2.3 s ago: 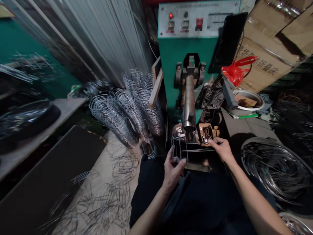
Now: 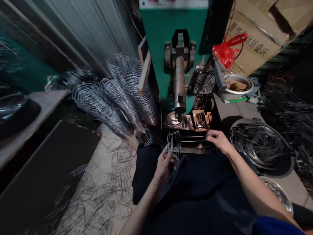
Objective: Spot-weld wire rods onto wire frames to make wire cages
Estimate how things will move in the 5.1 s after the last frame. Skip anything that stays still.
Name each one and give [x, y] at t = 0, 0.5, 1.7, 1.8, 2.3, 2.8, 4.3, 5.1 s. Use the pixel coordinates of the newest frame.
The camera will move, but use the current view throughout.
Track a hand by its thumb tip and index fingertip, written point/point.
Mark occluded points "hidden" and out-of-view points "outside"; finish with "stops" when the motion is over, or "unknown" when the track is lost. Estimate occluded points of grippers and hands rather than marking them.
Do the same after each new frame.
curved wire cage frame: [174, 145] [171, 134] [173, 129] [173, 129] [172, 128] [171, 125] [175, 141] [197, 187]
bent wire rod: [193, 136] [186, 128] hidden hidden hidden hidden hidden hidden
left hand: [172, 151]/[173, 145] [175, 141]/[170, 135] [176, 133]/[173, 129] [176, 133]/[173, 130] [174, 133]/[170, 129] [174, 130]/[171, 126] [170, 147]/[176, 146] [181, 146]/[183, 143]
right hand: [205, 138]/[208, 141] [195, 123]/[202, 127] [199, 117]/[204, 121] [199, 121]/[202, 124] [191, 123]/[196, 127] [191, 120]/[196, 124] [210, 130]/[210, 125] [202, 144]/[198, 138]

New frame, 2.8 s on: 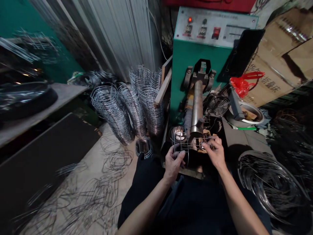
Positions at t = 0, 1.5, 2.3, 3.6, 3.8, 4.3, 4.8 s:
curved wire cage frame: [181, 145] [182, 164] [201, 230] [194, 212] [194, 213] stops
left hand: [185, 151]/[180, 145] [177, 170]/[183, 170] [187, 171]/[190, 167] [179, 148]/[178, 152] stops
right hand: [203, 144]/[207, 149] [222, 159]/[221, 153] [211, 174]/[207, 165] [198, 148]/[196, 148] stops

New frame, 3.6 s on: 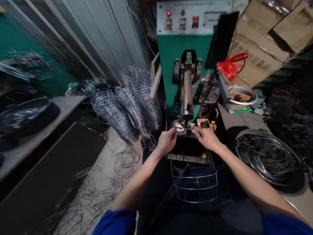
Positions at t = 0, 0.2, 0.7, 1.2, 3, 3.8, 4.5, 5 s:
curved wire cage frame: [195, 181] [195, 182] [195, 182] [195, 182] [179, 148] [171, 141] [167, 137] [167, 134]
bent wire rod: hidden hidden hidden hidden hidden [184, 136] [179, 130] [179, 131]
left hand: [176, 134]/[176, 138] [176, 134]/[176, 138] [176, 134]/[176, 138] [176, 134]/[176, 138] [186, 166]/[176, 162] [179, 159]/[171, 156] [177, 152]/[169, 151] [175, 149]/[167, 148]

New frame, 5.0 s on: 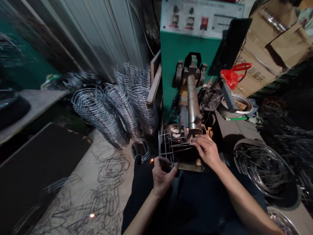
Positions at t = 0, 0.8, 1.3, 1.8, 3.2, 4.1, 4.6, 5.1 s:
curved wire cage frame: [167, 146] [166, 152] [182, 201] [176, 181] [167, 152] [164, 146] [167, 149] [79, 197]
left hand: [176, 164]/[167, 163] [175, 171]/[167, 169] [182, 217]/[179, 207] [177, 197]/[173, 197] [170, 170]/[166, 172] [167, 161]/[163, 164] [167, 163]/[161, 166] [69, 197]/[69, 206]

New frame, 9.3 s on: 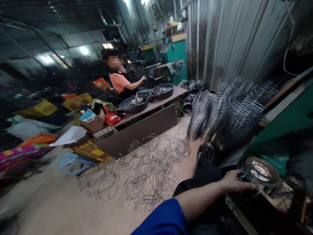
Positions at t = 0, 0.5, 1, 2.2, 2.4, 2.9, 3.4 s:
curved wire cage frame: [252, 180] [253, 179] [252, 175] [271, 178] [275, 182] [284, 188] [291, 191]
left hand: [258, 189]/[248, 176] [257, 192]/[246, 176] [247, 166]/[243, 161] [271, 183]/[258, 169] [278, 190]/[262, 173] [295, 200]/[269, 176] [306, 200]/[277, 176]

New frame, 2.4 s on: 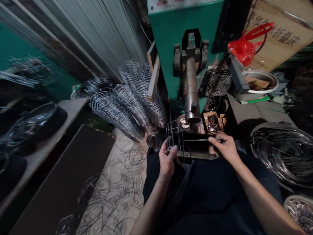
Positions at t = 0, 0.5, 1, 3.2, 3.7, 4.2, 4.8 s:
curved wire cage frame: [176, 139] [181, 138] [183, 137] hidden hidden hidden [180, 143]
bent wire rod: hidden hidden hidden hidden hidden [239, 131] [200, 133]
left hand: [176, 146]/[170, 138] [184, 143]/[175, 135] [186, 140]/[177, 132] unknown
right hand: [209, 138]/[222, 145] [204, 135]/[218, 141] [207, 132]/[218, 138] [254, 152]/[259, 149] [275, 146]/[277, 149] [262, 133]/[251, 137] [215, 133]/[224, 141]

